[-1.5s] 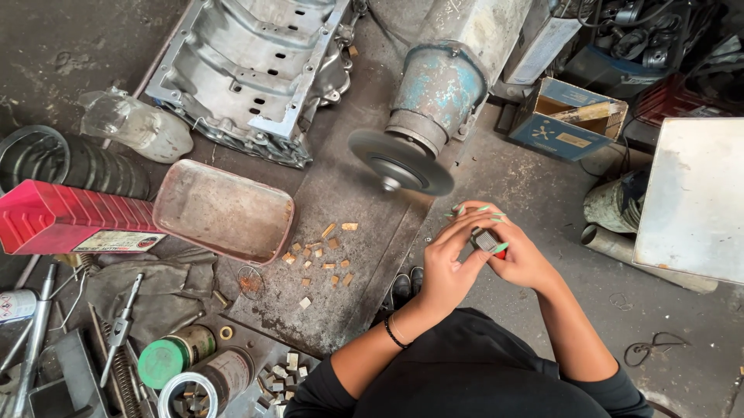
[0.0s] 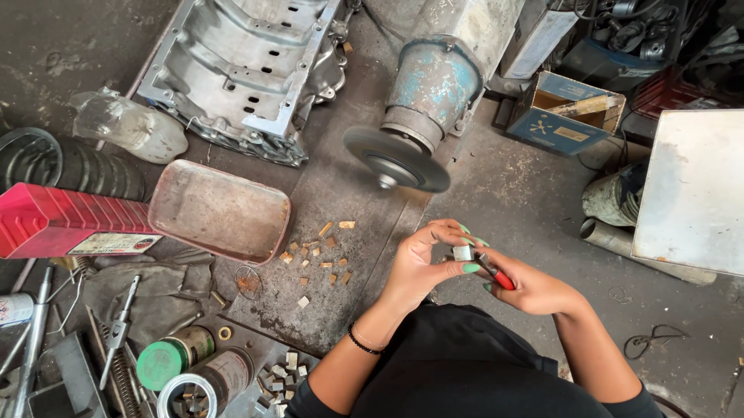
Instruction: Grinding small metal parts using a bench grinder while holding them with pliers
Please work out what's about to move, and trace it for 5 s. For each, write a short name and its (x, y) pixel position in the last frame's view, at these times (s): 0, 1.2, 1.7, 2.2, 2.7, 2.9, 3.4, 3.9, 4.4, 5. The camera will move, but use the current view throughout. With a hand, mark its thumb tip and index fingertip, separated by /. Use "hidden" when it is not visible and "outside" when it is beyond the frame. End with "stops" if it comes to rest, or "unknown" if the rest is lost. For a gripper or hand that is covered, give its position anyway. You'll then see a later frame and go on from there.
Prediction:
red-handled pliers: (493, 272) (495, 280) (457, 277) (440, 265) (418, 269) (403, 272) (376, 292) (385, 275) (383, 284) (386, 274)
small silver metal block: (463, 252) (472, 263) (416, 251) (372, 245) (302, 329) (274, 363) (245, 399) hidden hidden hidden
small tarnished metal block: (303, 302) (303, 302) (303, 302) (303, 302) (303, 302) (303, 302) (303, 302) (303, 302) (283, 299) (355, 259)
left hand: (473, 269)/(463, 247) (481, 278)/(480, 254) (415, 254)/(416, 242) (368, 245)/(375, 237) (322, 294)/(310, 285) (284, 367)/(274, 363) (251, 413)/(244, 402) (301, 319)/(279, 307) (294, 299)/(285, 291) (350, 273)/(342, 260)
right hand: (496, 287)/(470, 259) (483, 296)/(477, 289) (457, 299)/(429, 285) (437, 283)/(425, 286) (421, 291)/(418, 294) (409, 289)/(406, 293) (383, 308)/(378, 310) (388, 289)/(379, 292) (389, 303)/(368, 293) (389, 286)/(370, 281)

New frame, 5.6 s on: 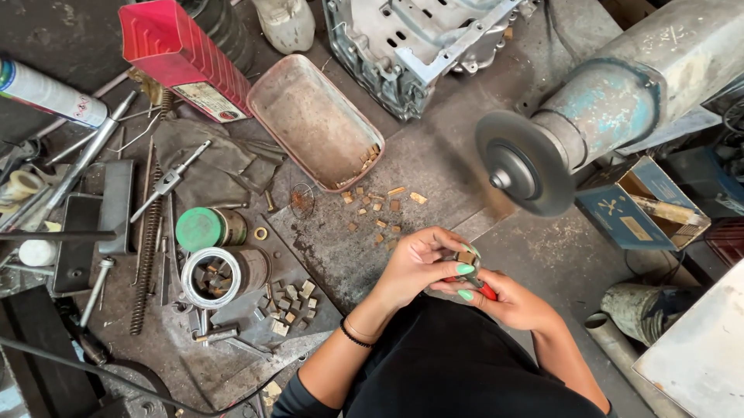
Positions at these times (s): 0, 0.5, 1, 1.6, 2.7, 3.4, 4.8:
red-handled pliers: (473, 279) (487, 267) (540, 270) (551, 249) (534, 245) (543, 246) (551, 242)
small tarnished metal block: (465, 257) (485, 249) (537, 248) (551, 224) (527, 224) (543, 224) (527, 218)
left hand: (467, 270)/(463, 251) (507, 285)/(503, 251) (559, 269)/(563, 259) (584, 237)/(574, 252) (554, 238)/(549, 254) (562, 241)/(558, 249) (591, 219)/(595, 237)
right hand: (468, 297)/(452, 279) (479, 281)/(470, 267) (514, 295)/(525, 260) (528, 268)/(554, 250) (519, 267)/(542, 256) (523, 263)/(548, 251) (546, 273)/(576, 263)

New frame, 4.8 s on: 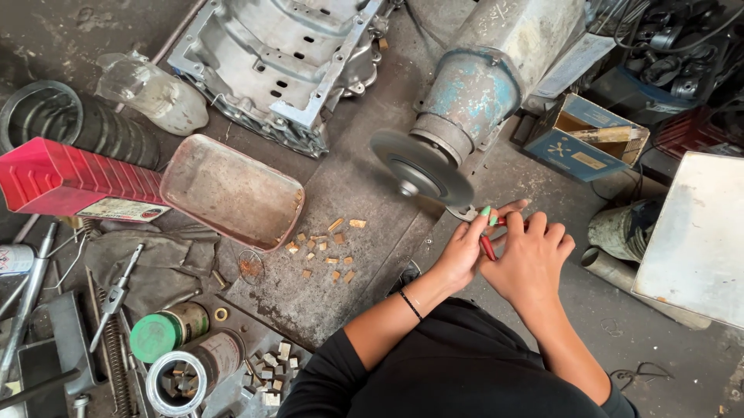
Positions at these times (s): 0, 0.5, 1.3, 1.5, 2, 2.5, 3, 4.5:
red-handled pliers: (478, 226) (477, 226) (481, 234) (482, 234) (485, 233) (500, 234) (470, 239) (459, 239)
small tarnished metal block: (455, 209) (451, 209) (457, 213) (458, 213) (467, 211) (508, 201) (476, 205) (461, 209)
left hand: (496, 198)/(507, 211) (486, 196)/(491, 210) (497, 213)/(507, 227) (497, 213)/(505, 228) (505, 217)/(510, 235) (515, 238)/(503, 232) (479, 236)/(468, 240) (468, 241)/(459, 246)
right hand: (489, 254)/(511, 235) (486, 252)/(508, 233) (492, 271)/(507, 242) (491, 269)/(505, 239) (492, 265)/(508, 238) (479, 268)/(482, 233) (457, 279)/(444, 251) (449, 278)/(437, 253)

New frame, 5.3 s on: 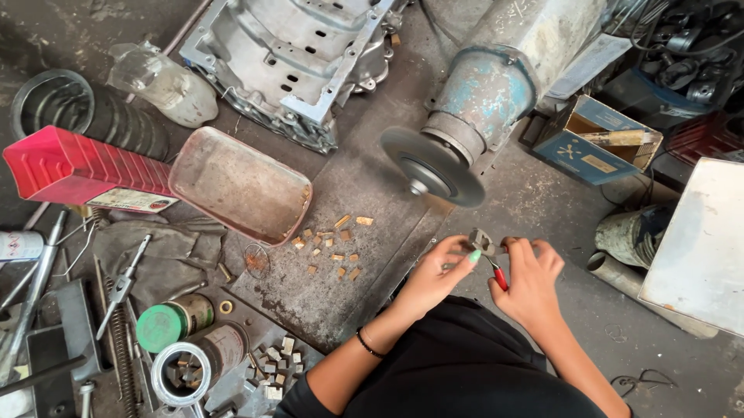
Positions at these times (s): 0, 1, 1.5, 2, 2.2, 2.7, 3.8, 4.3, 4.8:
red-handled pliers: (492, 262) (519, 256) (492, 284) (485, 289) (485, 289) (488, 287) (492, 271) (492, 272) (495, 237)
small tarnished metal block: (479, 238) (460, 257) (475, 267) (466, 273) (465, 273) (468, 272) (480, 249) (477, 248) (483, 214)
left hand: (476, 259)/(471, 239) (462, 265)/(462, 241) (474, 282)/(465, 267) (475, 280)/(458, 268) (475, 285)/(461, 266) (470, 281)/(475, 269) (496, 261)/(492, 232) (486, 243)/(487, 248) (506, 231)/(511, 235)
right hand: (497, 285)/(503, 250) (539, 268)/(534, 228) (498, 305)/(473, 266) (490, 304)/(473, 291) (489, 302)/(478, 292) (493, 303)/(482, 298) (490, 288)/(501, 276) (495, 284)/(502, 263) (490, 256)/(502, 251)

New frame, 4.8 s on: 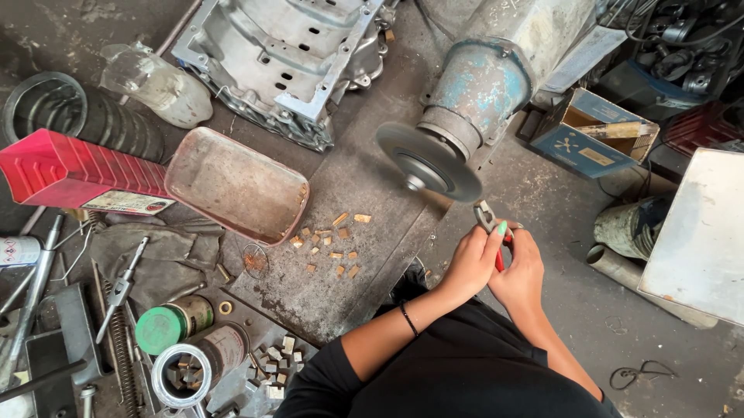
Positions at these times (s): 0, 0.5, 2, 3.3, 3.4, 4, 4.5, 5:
red-handled pliers: (494, 231) (489, 229) (496, 237) (484, 235) (486, 236) (506, 271) (496, 279) (501, 278)
small tarnished metal block: (481, 208) (476, 206) (493, 214) (475, 210) (478, 208) (494, 261) (496, 254) (480, 264)
left hand: (504, 224)/(509, 228) (490, 227)/(497, 230) (511, 236)/(502, 235) (492, 227)/(484, 233) (498, 227)/(488, 233) (496, 280)/(513, 247) (493, 265)/(505, 244) (474, 258)/(486, 251)
right hand: (489, 250)/(501, 245) (484, 249)/(502, 244) (485, 255)/(494, 248) (478, 258)/(488, 254) (479, 255)/(489, 253) (508, 285)/(492, 267) (492, 291)/(477, 279) (504, 289)/(487, 282)

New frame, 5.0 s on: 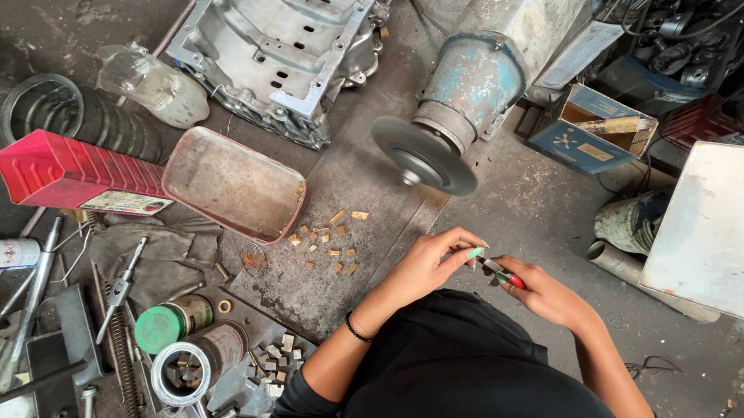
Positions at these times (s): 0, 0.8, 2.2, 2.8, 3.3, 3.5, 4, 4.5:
red-handled pliers: (499, 272) (490, 273) (489, 221) (489, 221) (483, 227) (473, 242) (396, 274) (358, 300)
small tarnished metal block: (478, 258) (472, 257) (473, 204) (471, 204) (466, 211) (455, 227) (362, 279) (266, 362)
left hand: (471, 252)/(483, 244) (468, 253)/(476, 250) (495, 218)/(501, 206) (495, 217)/(504, 204) (489, 232)/(492, 208) (461, 244)/(462, 210) (359, 294)/(362, 280) (273, 365)/(258, 363)
right hand: (502, 283)/(485, 277) (490, 285)/(494, 289) (502, 240)/(511, 237) (505, 239)/(514, 235) (490, 240)/(499, 239) (468, 253)/(477, 248) (397, 284)/(408, 285) (358, 310)/(355, 303)

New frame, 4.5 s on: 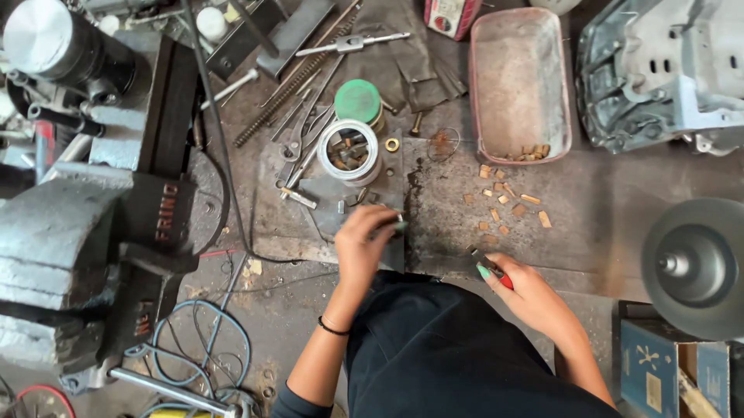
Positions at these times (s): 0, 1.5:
red-handled pliers: (492, 268) (515, 288)
left hand: (398, 225)/(398, 213) (475, 190)/(482, 170)
right hand: (487, 274)/(482, 265) (507, 289)/(501, 277)

